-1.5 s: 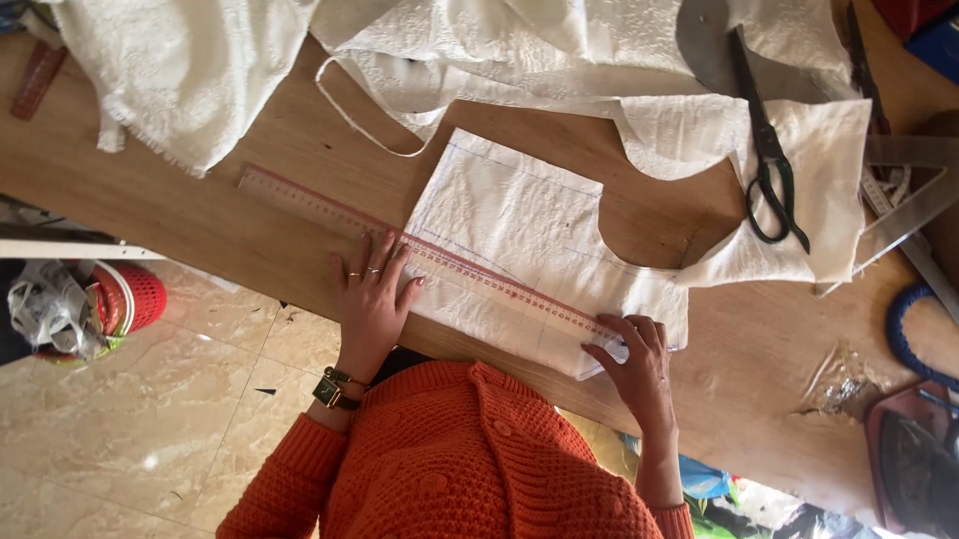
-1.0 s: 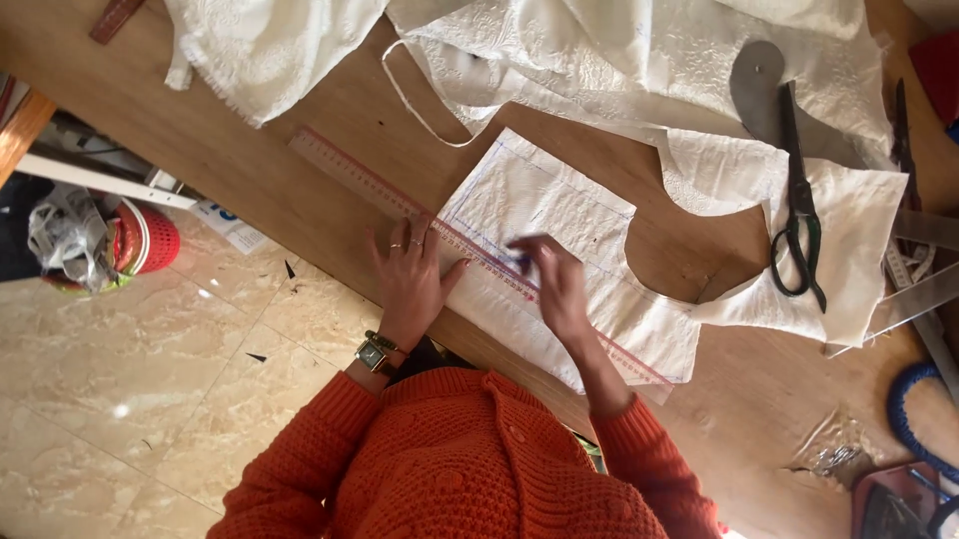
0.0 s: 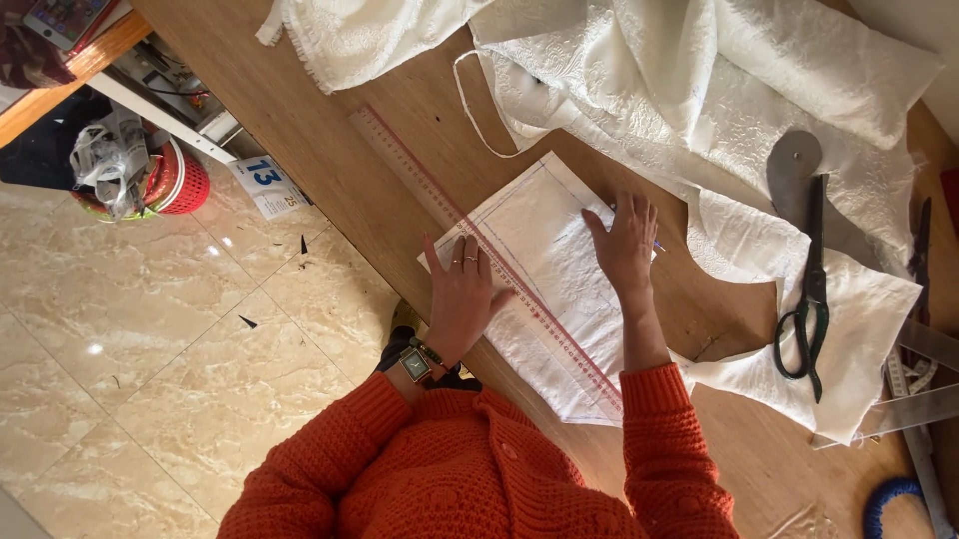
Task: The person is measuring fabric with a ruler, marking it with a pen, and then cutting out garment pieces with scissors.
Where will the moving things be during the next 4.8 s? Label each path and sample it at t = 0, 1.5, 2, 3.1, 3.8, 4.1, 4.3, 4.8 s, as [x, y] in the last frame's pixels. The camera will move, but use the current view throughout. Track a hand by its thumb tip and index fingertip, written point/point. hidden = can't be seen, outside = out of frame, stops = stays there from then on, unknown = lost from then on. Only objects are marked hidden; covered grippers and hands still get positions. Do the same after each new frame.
long clear ruler with red scale: [489, 266] [412, 169] [412, 169] [412, 169] [412, 169] [412, 169] [412, 169] [498, 271]
blue pen: [637, 229] [578, 293] [577, 299] [541, 225] [670, 329] [689, 365] [722, 397] [558, 361]
white fabric bodice piece: [557, 284] [496, 319] [507, 334] [517, 329] [539, 341] [548, 333] [570, 304] [573, 284]
left hand: [511, 295]/[481, 253] [408, 256]/[405, 234] [507, 283]/[501, 258] [514, 351]/[522, 292] [483, 392]/[527, 342] [497, 337]/[505, 332] [565, 223]/[623, 212] [472, 269]/[490, 222]
right hand: [585, 215]/[613, 203] [538, 306]/[516, 281] [534, 314]/[519, 289] [524, 220]/[522, 229] [666, 318]/[653, 322] [690, 357]/[677, 357] [750, 400]/[712, 384] [546, 340]/[557, 326]

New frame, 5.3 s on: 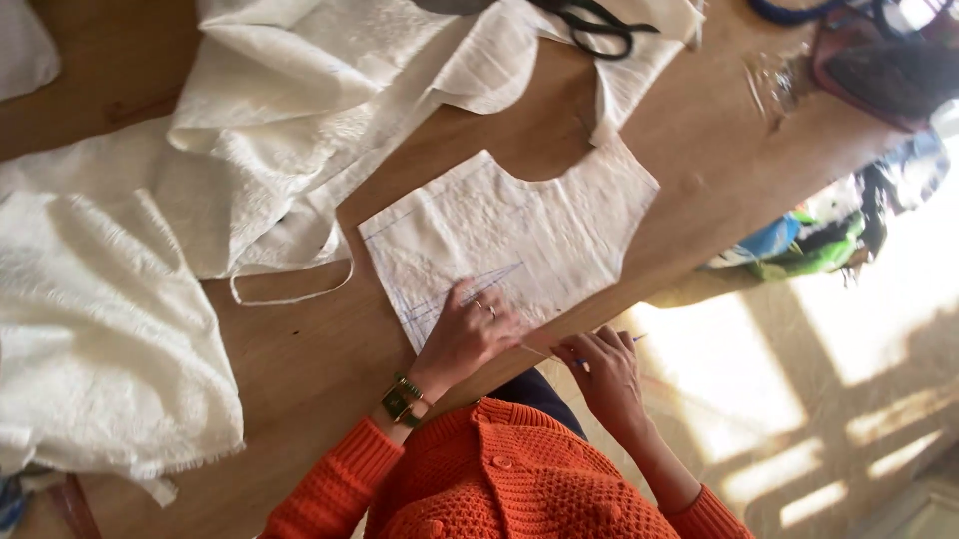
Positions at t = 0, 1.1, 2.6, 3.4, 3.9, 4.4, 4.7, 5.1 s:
long clear ruler with red scale: [542, 350] [558, 357] [564, 332] [647, 171] [641, 163] stops
blue pen: [587, 362] hidden [591, 355] [597, 181] [636, 203] [685, 245] [712, 219] [711, 220]
white fabric bodice piece: [502, 247] [470, 253] [488, 249] [506, 260] [495, 199] [520, 248] stops
left hand: [520, 339]/[511, 320] [537, 309]/[500, 260] [588, 293]/[581, 266] [442, 224]/[423, 208] [450, 275]/[463, 267] [482, 348]/[494, 321] [505, 352]/[502, 321] [499, 350]/[501, 341]
right hand: [551, 353]/[562, 349] [544, 306]/[563, 298] [582, 351]/[574, 346] [575, 216]/[570, 164] [632, 205]/[619, 185] [658, 255]/[659, 222] [689, 220]/[700, 197] [687, 221]/[708, 190]

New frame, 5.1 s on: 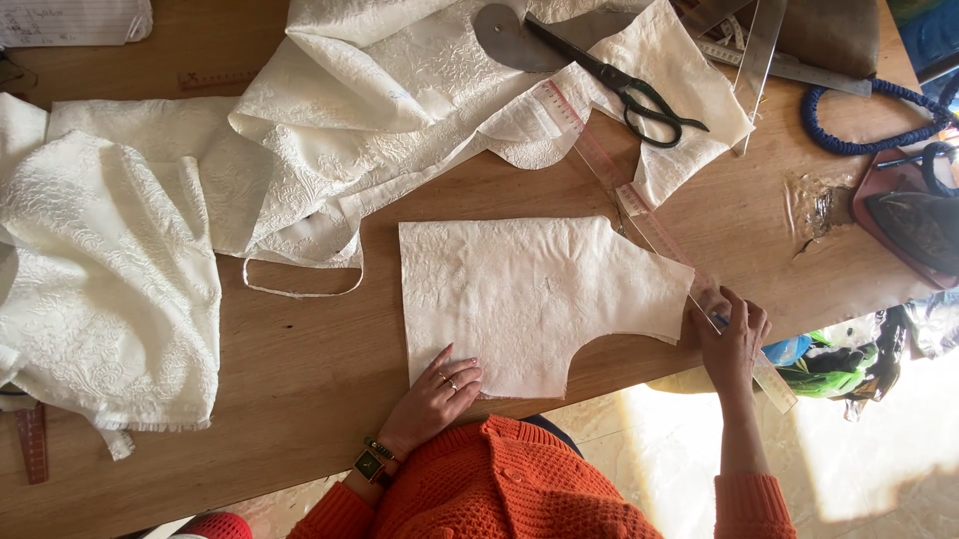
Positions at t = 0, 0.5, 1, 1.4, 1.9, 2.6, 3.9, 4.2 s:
long clear ruler with red scale: [661, 246] [661, 246] [661, 246] [661, 246] [658, 252] [700, 342] [685, 324] [683, 320]
blue pen: [718, 320] [681, 317] [550, 241] [505, 200] [715, 297] [737, 385] [729, 364] [730, 362]
white fabric bodice piece: [524, 299] [526, 303] [475, 281] [508, 278] [518, 280] [499, 271] [509, 279] [510, 278]
left hand: [477, 392]/[482, 384] [483, 398]/[484, 391] [505, 405]/[497, 385] [622, 360]/[611, 330] [504, 310]/[492, 262] [566, 330]/[562, 295] [581, 224]/[579, 218] [582, 222]/[579, 217]
right hand: [694, 315]/[721, 290] [658, 307]/[674, 287] [529, 246]/[525, 212] [475, 219]/[462, 170] [668, 289]/[695, 270] [719, 362]/[718, 369] [704, 344]/[712, 341] [704, 345]/[712, 342]

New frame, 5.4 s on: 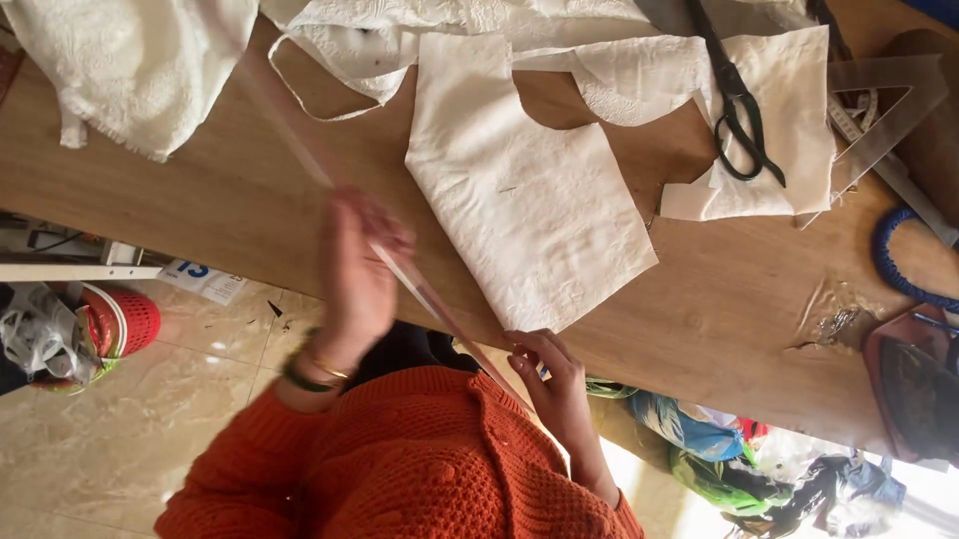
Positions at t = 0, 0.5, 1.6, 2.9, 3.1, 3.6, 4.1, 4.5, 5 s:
long clear ruler with red scale: [375, 247] [166, 280] [363, 435] [369, 437] [390, 407] [391, 409] [349, 436] [343, 438] [370, 420]
blue pen: [539, 368] [498, 422] [576, 403] [604, 363] [626, 354] [621, 348] [613, 349] [616, 349] [605, 332]
left hand: [341, 209]/[372, 204] [164, 301]/[153, 268] [423, 396]/[439, 365] [420, 394]/[431, 363] [420, 389]/[430, 358] [431, 386]/[441, 355] [429, 388]/[437, 357] [428, 387]/[436, 355] [428, 387]/[430, 360]
right hand: [510, 356]/[506, 337] [475, 403]/[466, 391] [556, 382]/[546, 370] [595, 344]/[585, 329] [576, 334]/[588, 308] [566, 331]/[585, 306] [566, 331]/[583, 307] [567, 331]/[583, 307] [640, 324]/[614, 310]

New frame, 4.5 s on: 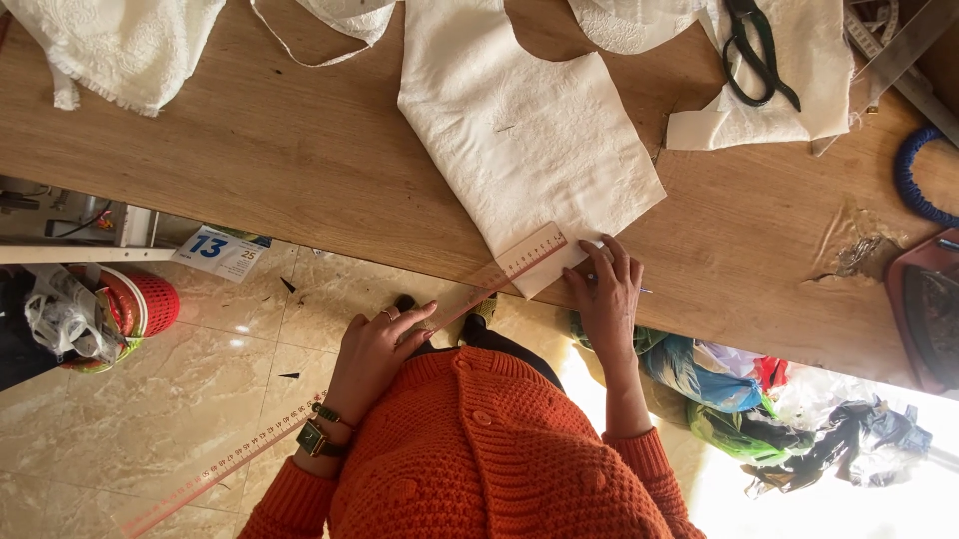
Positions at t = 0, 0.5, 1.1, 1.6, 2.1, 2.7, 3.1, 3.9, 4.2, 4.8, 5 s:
long clear ruler with red scale: [345, 377] [367, 360] [387, 358] [328, 305] [291, 290] [270, 299] [264, 298] [193, 89] [483, 231] [525, 252] [538, 258]
blue pen: [617, 284] [604, 264] [593, 260] [599, 224] [581, 218] [533, 169] [512, 146] [648, 306] hidden hidden hidden
left hand: [429, 332]/[436, 302] [429, 331]/[430, 306] [429, 330]/[433, 304] [386, 275]/[391, 248] [363, 247]/[368, 218] [361, 247]/[368, 226] [362, 248]/[368, 223] outside [458, 181]/[477, 202] [507, 215]/[512, 228] [524, 229]/[523, 230]
right hand: [568, 271]/[583, 245] [639, 252]/[613, 242] [611, 248]/[593, 258] [637, 233]/[605, 225] [622, 224]/[588, 220] [558, 172]/[538, 165] [532, 146]/[516, 145] [535, 318]/[579, 270] [540, 360]/[556, 342] [601, 391]/[627, 329] [589, 351]/[604, 312]

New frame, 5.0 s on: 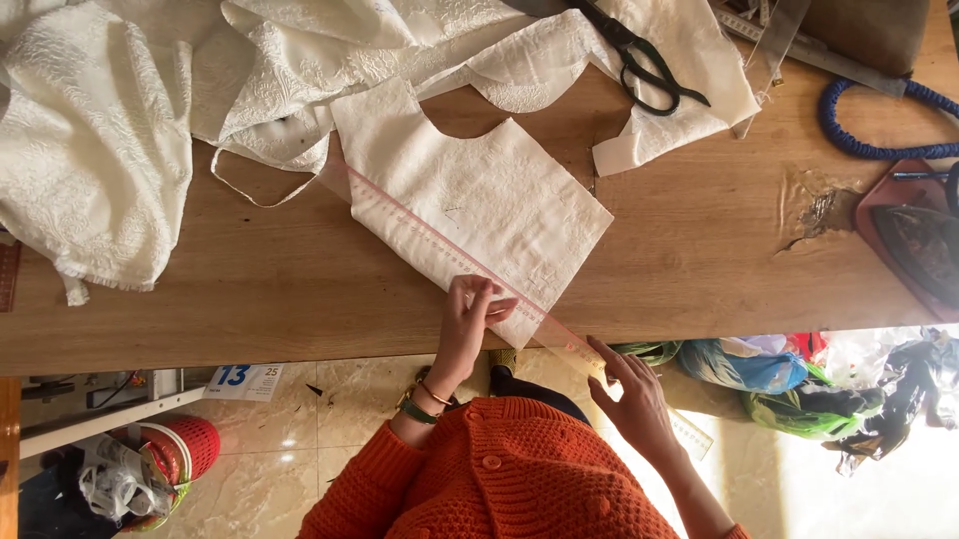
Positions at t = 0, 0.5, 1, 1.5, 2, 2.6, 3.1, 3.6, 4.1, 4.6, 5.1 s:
long clear ruler with red scale: [512, 308] [540, 314] [541, 308] [540, 307] [541, 307] [540, 309] [539, 307] [537, 310] [531, 307] [541, 312] [524, 321]
blue pen: hidden hidden hidden hidden hidden hidden hidden [493, 227] [508, 258] hidden hidden
left hand: [489, 288]/[490, 288] [482, 269]/[450, 229] [485, 270]/[452, 237] [486, 270]/[452, 234] [483, 270]/[447, 232] [487, 272]/[448, 234] [488, 271]/[447, 233] [490, 275]/[448, 231] [490, 271]/[448, 233] [497, 271]/[447, 226] [518, 309]/[505, 255]
right hand: [590, 380]/[591, 339] [597, 376]/[603, 338] [595, 375]/[606, 336] [590, 375]/[604, 332] [590, 374]/[603, 333] [588, 375]/[598, 337] [594, 365]/[601, 330] [510, 226]/[492, 221] [505, 259]/[505, 262] [609, 367]/[606, 345] [609, 367]/[612, 342]

